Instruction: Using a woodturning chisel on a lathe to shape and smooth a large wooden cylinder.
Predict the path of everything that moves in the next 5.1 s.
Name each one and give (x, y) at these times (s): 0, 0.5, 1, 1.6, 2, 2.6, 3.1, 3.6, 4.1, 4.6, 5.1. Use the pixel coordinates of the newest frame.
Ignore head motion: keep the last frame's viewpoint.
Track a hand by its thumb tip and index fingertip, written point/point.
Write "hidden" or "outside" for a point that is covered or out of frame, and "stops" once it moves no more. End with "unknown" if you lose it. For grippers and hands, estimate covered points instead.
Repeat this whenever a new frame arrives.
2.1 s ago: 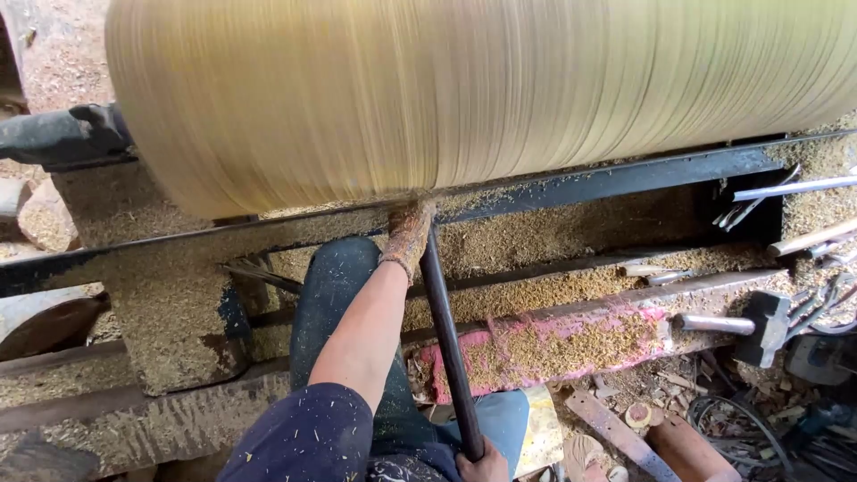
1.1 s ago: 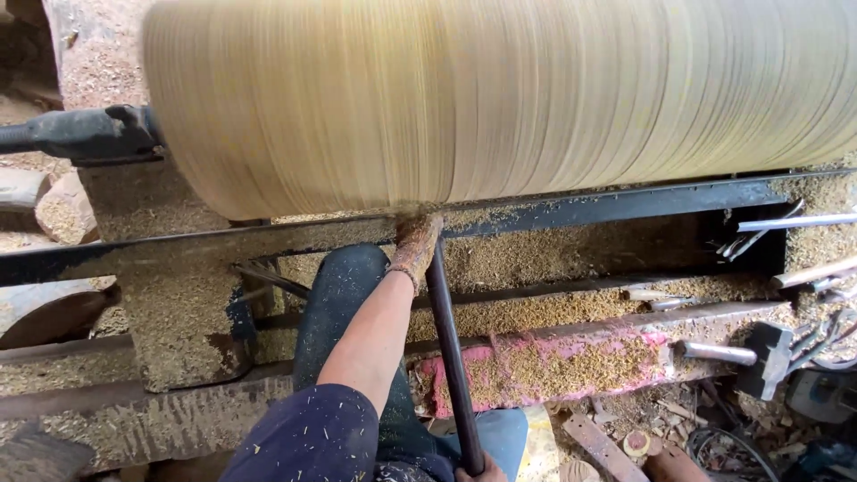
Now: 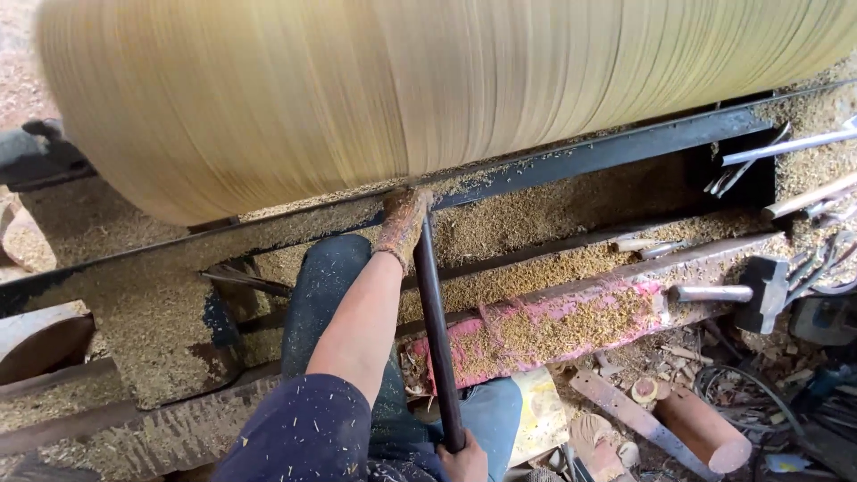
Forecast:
long dark-handled woodturning chisel: (438, 333) (454, 327) (463, 321) (447, 330) (463, 324) (456, 330) (458, 330) (450, 332) (444, 329) stops
left hand: (429, 203)/(428, 203) (431, 194)/(427, 203) (431, 192)/(428, 200) (441, 193)/(439, 205) (439, 186)/(441, 202) (435, 197)/(436, 203) (438, 186)/(436, 212) (436, 196)/(431, 207) (433, 197)/(430, 203) (425, 191)/(423, 204) (432, 201)/(432, 206)
right hand: (441, 447)/(451, 438) (474, 440)/(478, 431) (488, 427)/(492, 413) (454, 446)/(461, 430) (487, 438)/(491, 429) (472, 442)/(478, 431) (475, 442)/(482, 431) (462, 446)/(468, 436) (453, 442)/(461, 428) (460, 445)/(467, 426) (449, 447)/(457, 435)

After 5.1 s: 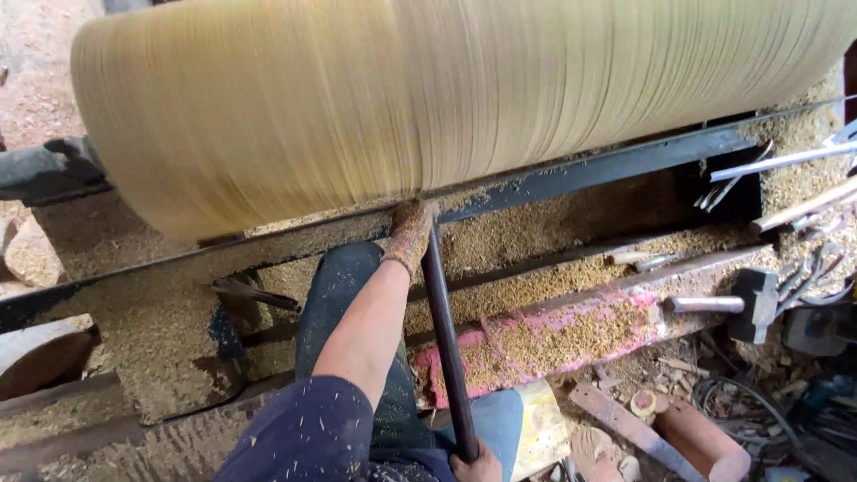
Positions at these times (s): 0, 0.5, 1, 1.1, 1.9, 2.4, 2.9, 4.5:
long dark-handled woodturning chisel: (446, 340) (447, 338) (443, 339) (447, 342) (468, 335) (485, 328) (501, 317) (504, 310)
left hand: (436, 212)/(436, 217) (428, 212)/(429, 212) (416, 210)/(416, 218) (430, 209)/(426, 215) (447, 203)/(448, 214) (444, 197)/(445, 209) stops
right hand: (454, 457)/(462, 444) (464, 455)/(471, 439) (467, 452)/(471, 436) (469, 456)/(474, 448) (489, 451)/(495, 436) (517, 435)/(520, 426) (555, 425)/(554, 419) (562, 413)/(561, 400)

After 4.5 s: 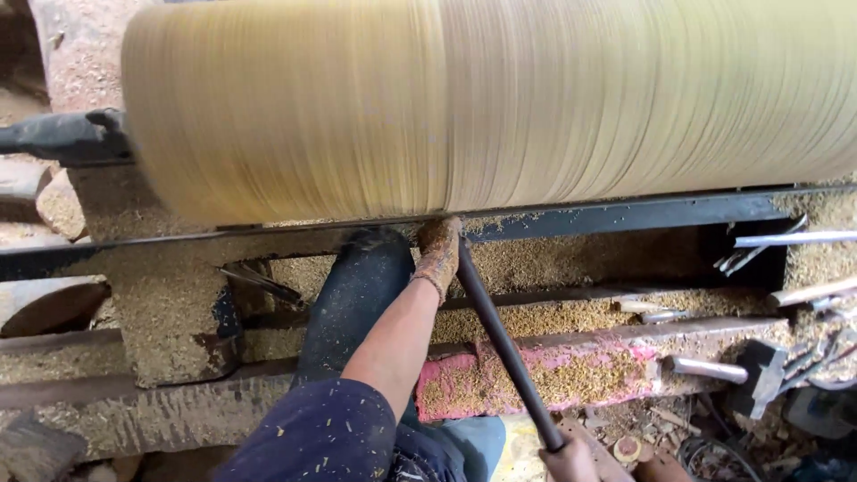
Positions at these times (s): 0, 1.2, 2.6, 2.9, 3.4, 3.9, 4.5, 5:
long dark-handled woodturning chisel: (502, 343) (436, 367) (436, 371) (434, 365) (458, 362) (451, 369) (440, 364) (469, 364)
left hand: (457, 225)/(458, 231) (463, 236)/(460, 242) (469, 237)/(465, 242) (468, 238)/(465, 241) (470, 230)/(469, 238) (471, 236)/(467, 248) (471, 228)/(474, 237) (476, 228)/(467, 249)
right hand: (542, 453)/(543, 439) (410, 479)/(424, 473) outside/(436, 472) (403, 477)/(416, 476) outside/(459, 468) outside/(446, 474) (412, 481)/(425, 468) outside/(468, 466)

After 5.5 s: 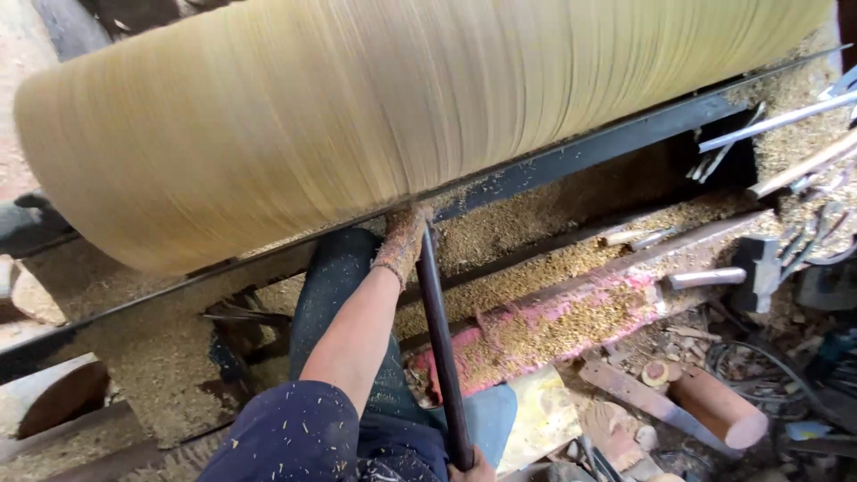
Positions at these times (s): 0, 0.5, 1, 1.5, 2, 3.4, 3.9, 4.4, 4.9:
long dark-handled woodturning chisel: (442, 347) (454, 342) (465, 339) (440, 348) (439, 344) (444, 343) (464, 338) (461, 344) (447, 341)
right hand: (450, 463)/(459, 452) (471, 454)/(476, 434) (494, 450)/(498, 430) (444, 467)/(453, 452) (441, 466)/(450, 457) (450, 464)/(458, 455) (489, 454)/(492, 436) (480, 458)/(486, 444) (450, 460)/(458, 447)

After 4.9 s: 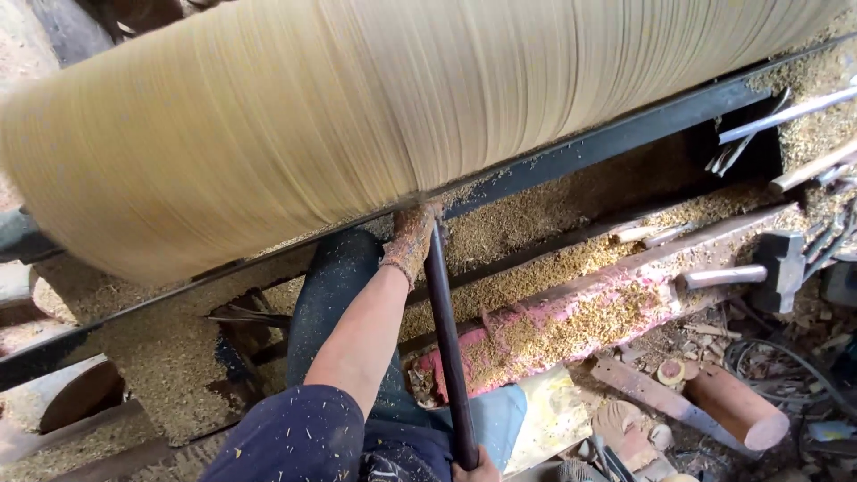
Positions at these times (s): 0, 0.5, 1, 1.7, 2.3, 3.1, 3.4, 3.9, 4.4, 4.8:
long dark-handled woodturning chisel: (450, 343) (469, 339) (468, 341) (462, 339) (484, 332) (454, 342) (467, 340) (470, 337) (454, 341) (468, 336)
right hand: (455, 462)/(463, 449) (495, 453)/(497, 438) (490, 457)/(499, 448) (477, 459)/(484, 447) (516, 443)/(519, 428) (460, 463)/(468, 453) (485, 455)/(495, 439) (492, 455)/(497, 441) (453, 462)/(463, 455) (482, 453)/(488, 445)

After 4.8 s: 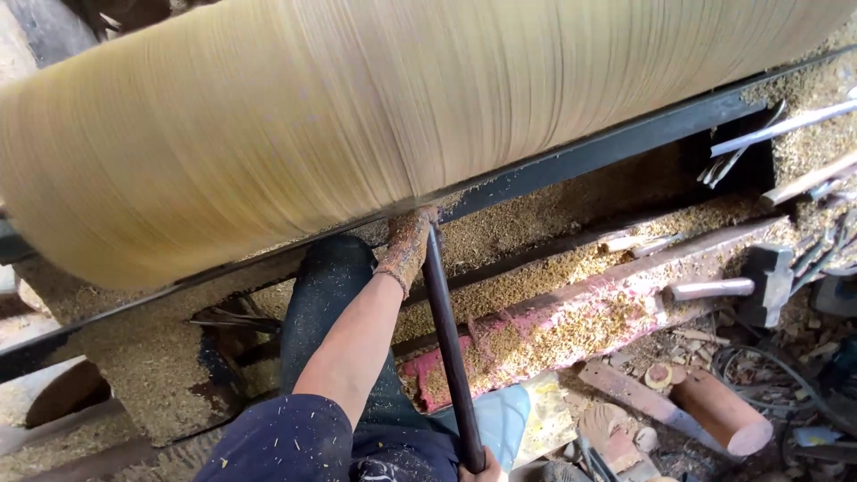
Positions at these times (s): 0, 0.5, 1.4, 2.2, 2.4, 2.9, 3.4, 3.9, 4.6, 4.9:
long dark-handled woodturning chisel: (450, 345) (460, 345) (448, 347) (444, 349) (439, 349) (452, 347) (451, 350) (445, 348) (469, 343) (454, 347)
right hand: (463, 461)/(470, 452) (483, 458)/(487, 447) (456, 464)/(463, 457) (452, 467)/(462, 461) (438, 468)/(448, 462) (465, 463)/(469, 453) (459, 464)/(466, 460) (445, 466)/(453, 459) (496, 459)/(499, 443) (465, 468)/(472, 456)

